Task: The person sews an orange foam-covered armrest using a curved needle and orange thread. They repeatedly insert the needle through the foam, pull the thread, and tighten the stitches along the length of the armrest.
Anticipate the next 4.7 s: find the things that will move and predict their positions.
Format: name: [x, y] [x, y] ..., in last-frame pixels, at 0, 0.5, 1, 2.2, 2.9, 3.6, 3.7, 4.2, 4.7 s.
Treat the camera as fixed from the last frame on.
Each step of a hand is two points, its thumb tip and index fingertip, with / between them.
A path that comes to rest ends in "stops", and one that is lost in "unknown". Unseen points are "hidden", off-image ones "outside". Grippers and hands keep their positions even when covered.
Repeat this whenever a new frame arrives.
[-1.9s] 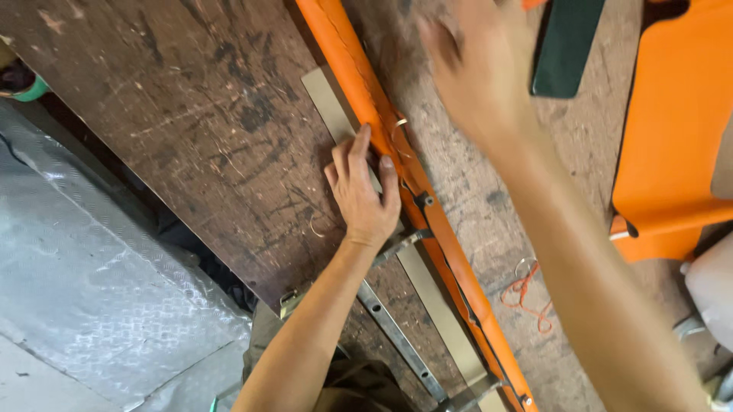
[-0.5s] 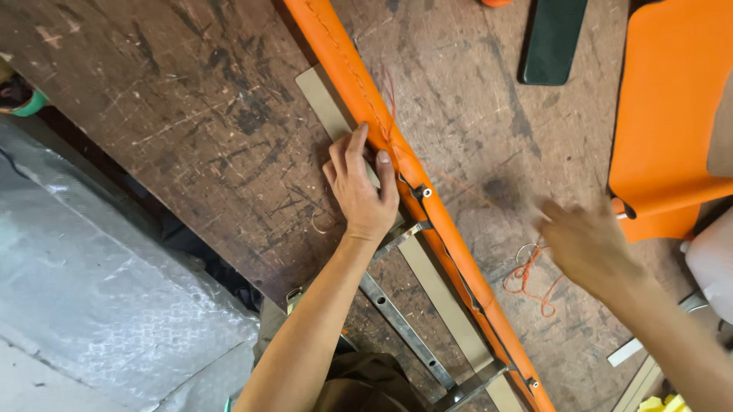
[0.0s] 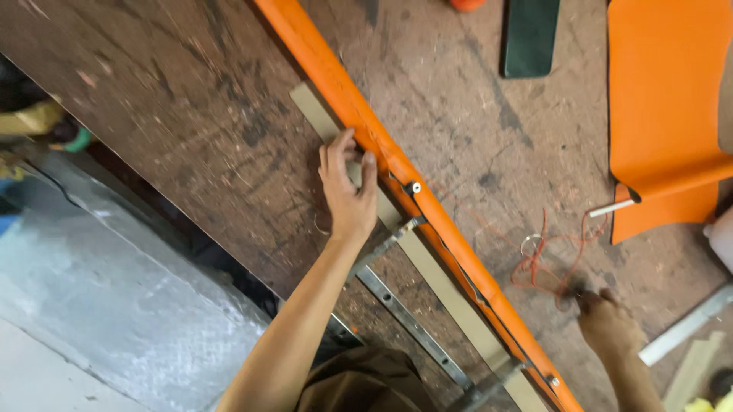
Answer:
orange sewing thread: [493, 232] [528, 259] [515, 233] [507, 224] [523, 231] [535, 243] [540, 242] [523, 228] [458, 173]
orange padded armrest with metal frame: [409, 183] [409, 183] [411, 175] [406, 169] [418, 173] [422, 180] [423, 179] [424, 182] [426, 187]
left hand: [369, 155]/[354, 131] [334, 123]/[342, 100] [332, 123]/[335, 99] [348, 129]/[346, 98] [391, 137]/[400, 140] [391, 140]/[397, 139] [391, 137]/[398, 138] [390, 137]/[395, 132] [385, 137]/[393, 122]
right hand: [584, 308]/[581, 299] [441, 167]/[438, 151] [404, 147]/[405, 132] [391, 156]/[393, 129] [423, 148]/[426, 136] [435, 158]/[438, 148] [438, 161]/[441, 150] [430, 188]/[431, 175] [498, 201]/[483, 180]

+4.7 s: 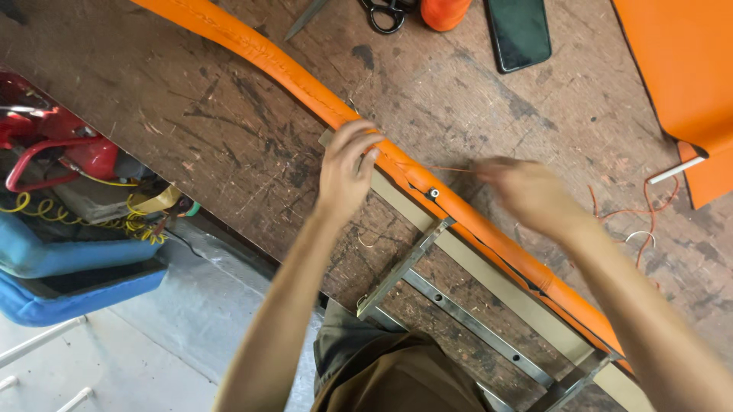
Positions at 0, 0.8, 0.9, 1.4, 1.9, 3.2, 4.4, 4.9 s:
orange sewing thread: [455, 169] [553, 181] [553, 184] [527, 197] [477, 185] [549, 187] stops
orange padded armrest with metal frame: [428, 188] [429, 182] [428, 182] [429, 184] [429, 184] [415, 176] stops
left hand: [379, 154]/[382, 141] [389, 156]/[372, 153] [389, 153]/[371, 153] [382, 168]/[378, 161] [352, 169]/[353, 158] [362, 171]/[360, 157] [375, 186]/[383, 152] [374, 180]/[380, 148]
right hand: [497, 184]/[478, 169] [690, 209]/[682, 211] [698, 213]/[687, 213] [648, 218]/[642, 208] [539, 161]/[540, 144] [392, 168]/[388, 157] [435, 170]/[437, 161] [451, 184]/[430, 157]

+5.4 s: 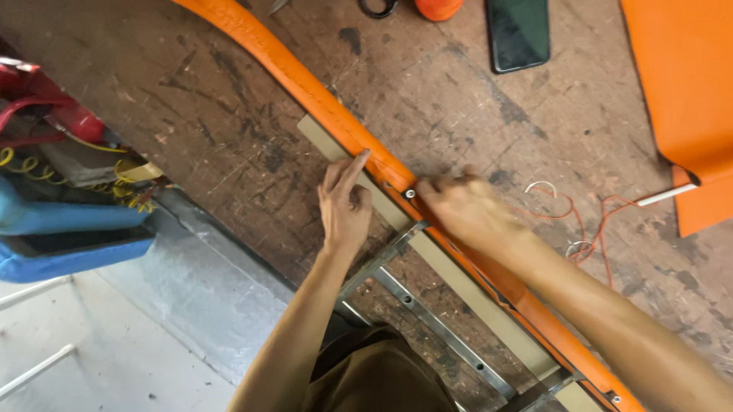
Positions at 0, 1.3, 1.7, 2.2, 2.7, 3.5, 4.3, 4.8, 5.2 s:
curved needle: [541, 183] [697, 201] outside [470, 115] [444, 113] hidden hidden [429, 110] [374, 135]
orange sewing thread: [544, 214] [542, 184] [560, 181] [531, 157] [519, 153] hidden hidden [503, 155] [442, 173]
left hand: [359, 190]/[362, 154] [358, 178]/[358, 161] [365, 178]/[358, 162] [361, 172]/[349, 154] [365, 171]/[349, 152] [373, 172]/[355, 153] unknown
right hand: [446, 206]/[427, 180] [715, 231]/[710, 222] outside [477, 123]/[480, 118] [449, 120]/[450, 115] [446, 132]/[450, 123] unknown

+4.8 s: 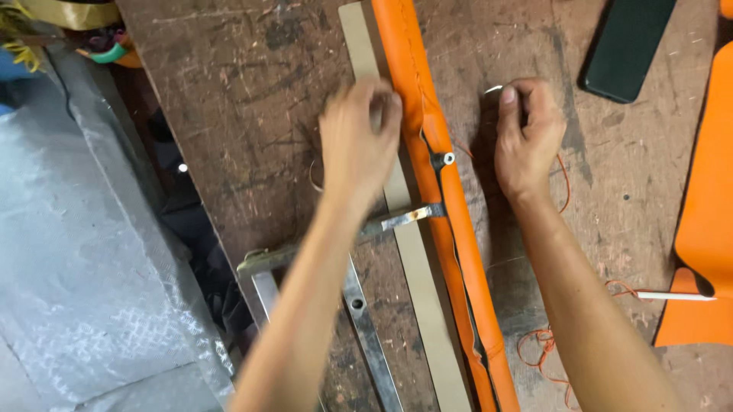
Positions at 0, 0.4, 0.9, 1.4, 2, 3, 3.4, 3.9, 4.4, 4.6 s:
curved needle: [493, 89] [413, 56] [403, 34] [410, 34] [403, 43] [397, 68] [394, 54] [397, 73] [383, 74] [380, 73]
orange sewing thread: [566, 183] [500, 172] [491, 161] [499, 166] [498, 172] [504, 178] [500, 178] [506, 187] [503, 184] [501, 182]
left hand: [397, 104]/[388, 94] [424, 111]/[401, 108] [423, 112]/[403, 102] [424, 117]/[403, 103] [424, 115]/[402, 102] [421, 116]/[400, 107] [417, 116]/[397, 108] stops
right hand: [508, 90]/[510, 92] [443, 72]/[443, 68] [432, 70]/[430, 63] [430, 74]/[433, 70] [427, 77]/[432, 77] [423, 89]/[430, 82] [429, 84]/[438, 86] [436, 90]/[441, 90] [435, 81]/[419, 86] [434, 79]/[423, 91]

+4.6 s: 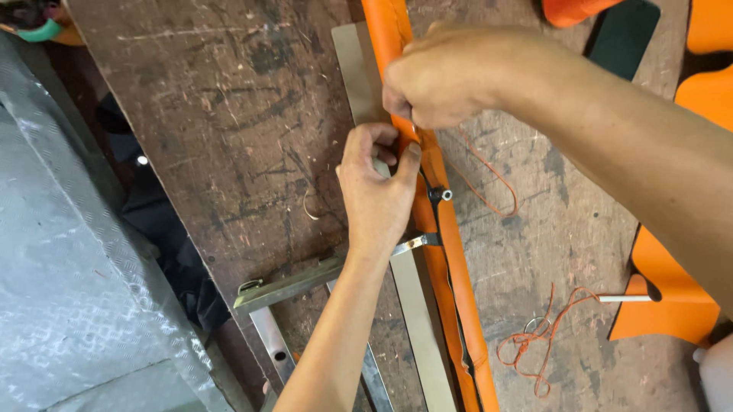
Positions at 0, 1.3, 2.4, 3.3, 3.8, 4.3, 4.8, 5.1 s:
curved needle: [413, 126] [417, 92] [486, 230] stops
orange sewing thread: [504, 213] hidden [494, 264] [464, 243] [460, 167] [424, 117] [435, 127] [427, 144]
orange padded armrest with metal frame: [436, 188] [425, 180] [415, 176] [413, 177] [403, 185] [404, 183] [403, 188] [410, 190]
left hand: [415, 144]/[398, 136] [381, 148]/[388, 123] [580, 400]/[566, 394] [406, 135]/[387, 114] [407, 130]/[384, 98] [402, 130]/[411, 110] [405, 127]/[404, 121] [420, 124]/[433, 70]
right hand: [436, 107]/[422, 116] [442, 154]/[434, 129] [519, 203]/[508, 200] [490, 261]/[473, 255] [472, 168]/[462, 159] [409, 133]/[419, 120] [424, 131]/[426, 127] [442, 157]/[436, 156]

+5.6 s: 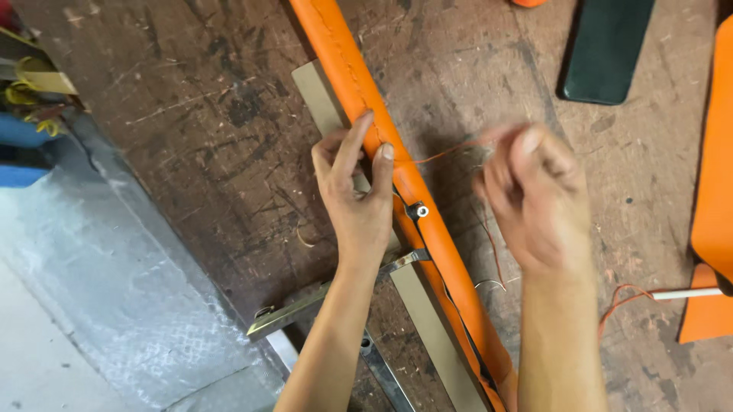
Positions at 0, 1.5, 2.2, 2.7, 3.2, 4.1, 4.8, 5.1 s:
orange sewing thread: [458, 148] [511, 256] [448, 288] [452, 288] [458, 269] [459, 279] [459, 279] [479, 283]
orange padded armrest with metal frame: [413, 204] [392, 203] [411, 205] [430, 205] [429, 210] [437, 211] [440, 212] [447, 216]
left hand: [387, 150]/[370, 114] [366, 154]/[364, 124] [376, 151]/[373, 119] [409, 154]/[404, 125] [402, 184]/[400, 158] [386, 194]/[414, 153] [384, 197]/[418, 157] [386, 193]/[423, 170]
right hand: [530, 149]/[503, 147] [608, 297]/[558, 325] [491, 349]/[497, 370] [450, 350]/[479, 358] [468, 337]/[489, 347] [467, 338]/[494, 350] [476, 326]/[499, 345] [491, 331]/[508, 342]

